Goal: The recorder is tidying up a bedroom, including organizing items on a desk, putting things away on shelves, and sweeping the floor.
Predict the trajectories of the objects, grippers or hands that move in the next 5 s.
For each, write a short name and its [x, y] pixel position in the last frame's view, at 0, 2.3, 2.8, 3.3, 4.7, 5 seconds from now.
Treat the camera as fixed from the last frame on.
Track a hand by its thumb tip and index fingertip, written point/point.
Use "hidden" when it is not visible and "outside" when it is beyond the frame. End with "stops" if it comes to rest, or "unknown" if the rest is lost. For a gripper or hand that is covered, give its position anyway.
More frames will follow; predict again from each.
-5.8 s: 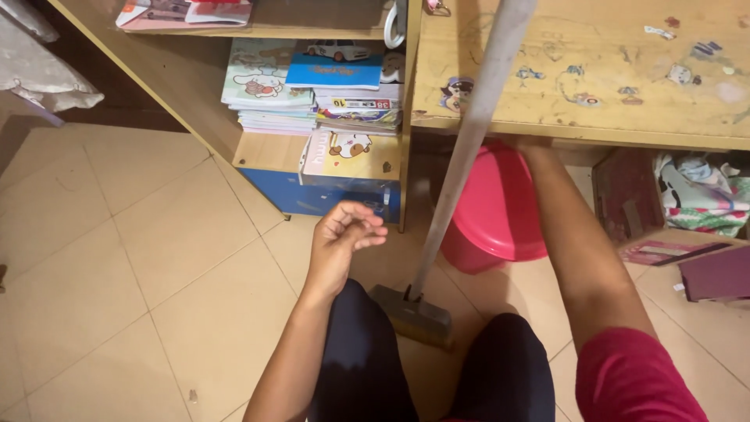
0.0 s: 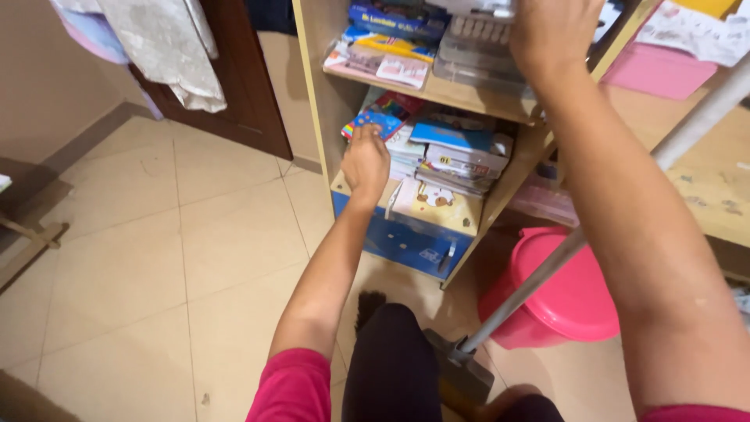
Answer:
stack of clear plastic marker cases: [480, 53] [485, 37] [488, 50] [465, 79] [336, 111] [336, 184]
blue box with rainbow stripes: [380, 120] [368, 132] stops
black and silver pen: [492, 13] outside outside outside hidden [451, 161]
blue plaid fabric bag: hidden hidden hidden hidden [481, 50] [494, 92]
white paper sheets: [469, 6] outside outside outside [461, 92] [457, 112]
left hand: [379, 140]/[378, 124] [502, 20]/[425, 38] [486, 17]/[410, 51] [441, 49]/[379, 71] [240, 95]/[279, 74] [235, 182]/[277, 158]
right hand: [545, 12]/[532, 5] [531, 2]/outside unknown

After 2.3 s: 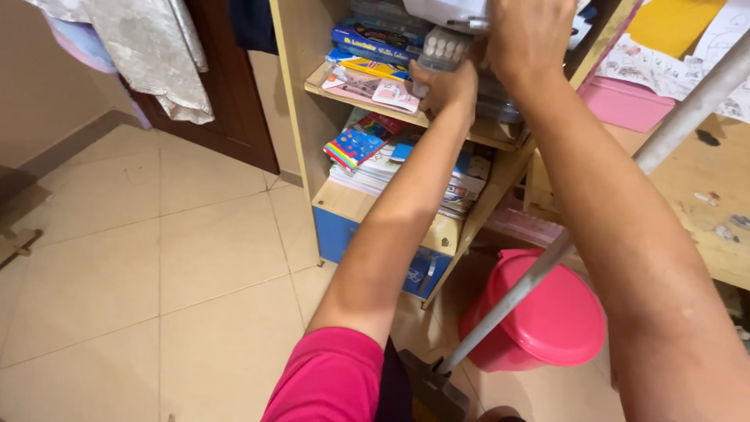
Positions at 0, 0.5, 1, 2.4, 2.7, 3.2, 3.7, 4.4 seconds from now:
stack of clear plastic marker cases: [459, 64] [460, 77] [437, 103] [314, 128] [310, 197] [431, 397] [653, 391] [546, 243]
black and silver pen: [469, 23] [467, 27] [466, 30] hidden [423, 180] outside outside [583, 268]
blue plaid fabric bag: hidden hidden hidden [456, 76] [467, 116] stops
white paper sheets: [443, 9] [445, 19] [446, 28] [438, 114] [433, 134] stops
left hand: [475, 50]/[404, 63] [459, 47]/[389, 75] [411, 75]/[357, 92] [217, 110]/[258, 91] [207, 193]/[252, 172] [364, 360]/[378, 310] [591, 378]/[553, 329] [524, 212]/[503, 204]

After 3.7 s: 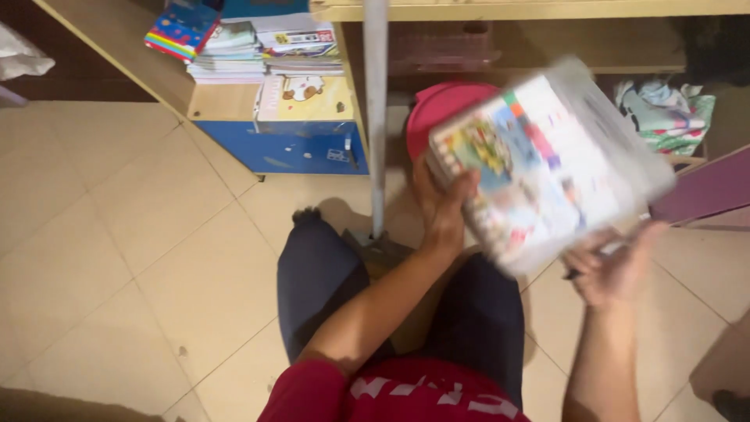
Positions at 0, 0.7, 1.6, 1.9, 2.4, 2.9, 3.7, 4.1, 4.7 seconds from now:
stack of clear plastic marker cases: [548, 166] [472, 59] hidden hidden hidden [386, 15] stops
black and silver pen: [598, 256] [509, 70] hidden hidden hidden [494, 126] outside outside [295, 97]
left hand: [473, 177]/[445, 143] [437, 29]/[414, 28] [437, 44]/[446, 34] [470, 35]/[469, 26] [528, 67]/[506, 46] [371, 105]/[388, 94] outside outside [269, 105]/[256, 95]
right hand: [654, 222]/[591, 216] [525, 22]/[511, 35] [506, 6]/[494, 18] [492, 23]/[480, 32] [497, 41]/[488, 46] [449, 95]/[449, 96] outside outside [292, 68]/[277, 76]

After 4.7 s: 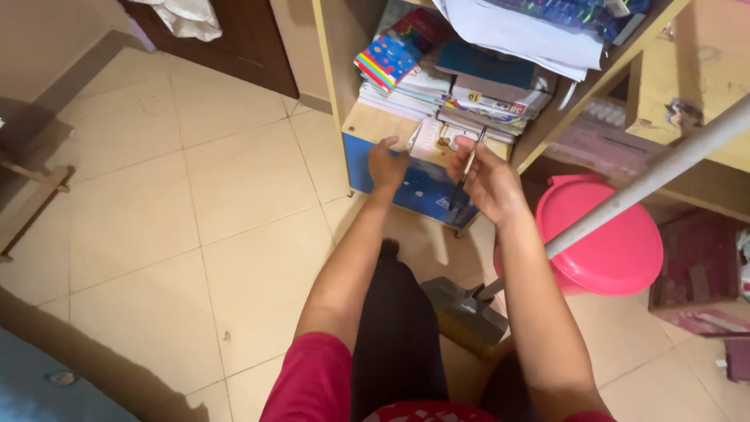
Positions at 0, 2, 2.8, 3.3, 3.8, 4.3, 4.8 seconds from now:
left hand: [406, 151]/[397, 137] outside outside outside outside outside unknown
right hand: [479, 143]/[457, 142] outside outside outside outside outside [368, 146]/[364, 143]

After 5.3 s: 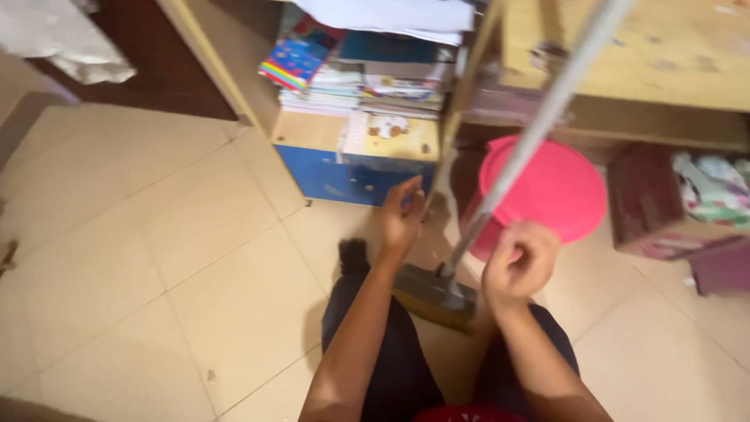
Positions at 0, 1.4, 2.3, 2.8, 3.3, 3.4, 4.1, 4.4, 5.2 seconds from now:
broom with gray handle: [525, 147] [493, 172] [509, 149] outside hidden hidden hidden hidden outside
pink lidded bucket: [539, 193] [517, 191] [536, 183] stops
left hand: [420, 194]/[415, 178] [477, 205]/[484, 195] [489, 225]/[492, 217] [607, 243]/[591, 227] unknown
right hand: [502, 231]/[506, 232] [532, 219]/[524, 221] [482, 250]/[477, 246] [697, 208]/[640, 212] outside outside outside outside outside

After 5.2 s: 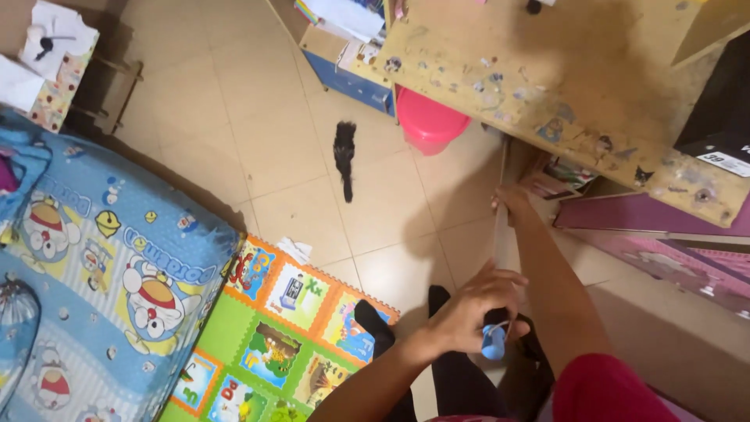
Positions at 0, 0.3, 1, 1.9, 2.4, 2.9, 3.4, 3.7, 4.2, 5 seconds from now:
broom with gray handle: [500, 234] [495, 257] [502, 273] [502, 250] [463, 263] [439, 277] [485, 289] [489, 337] [446, 339] [497, 310]
left hand: [529, 343]/[509, 329] [514, 402]/[490, 379] [533, 411]/[521, 400] [517, 373]/[504, 361] [460, 387]/[435, 369] [449, 388]/[412, 369] [475, 364]/[445, 356] outside outside [490, 417]/[466, 398]
right hand: [497, 191]/[495, 200] [493, 207]/[492, 212] [499, 222]/[492, 228] [505, 194]/[500, 202] [479, 209]/[472, 214] [459, 230]/[448, 234] [509, 265]/[500, 266] [506, 293]/[494, 297] [458, 290]/[450, 292] [513, 247]/[511, 252]

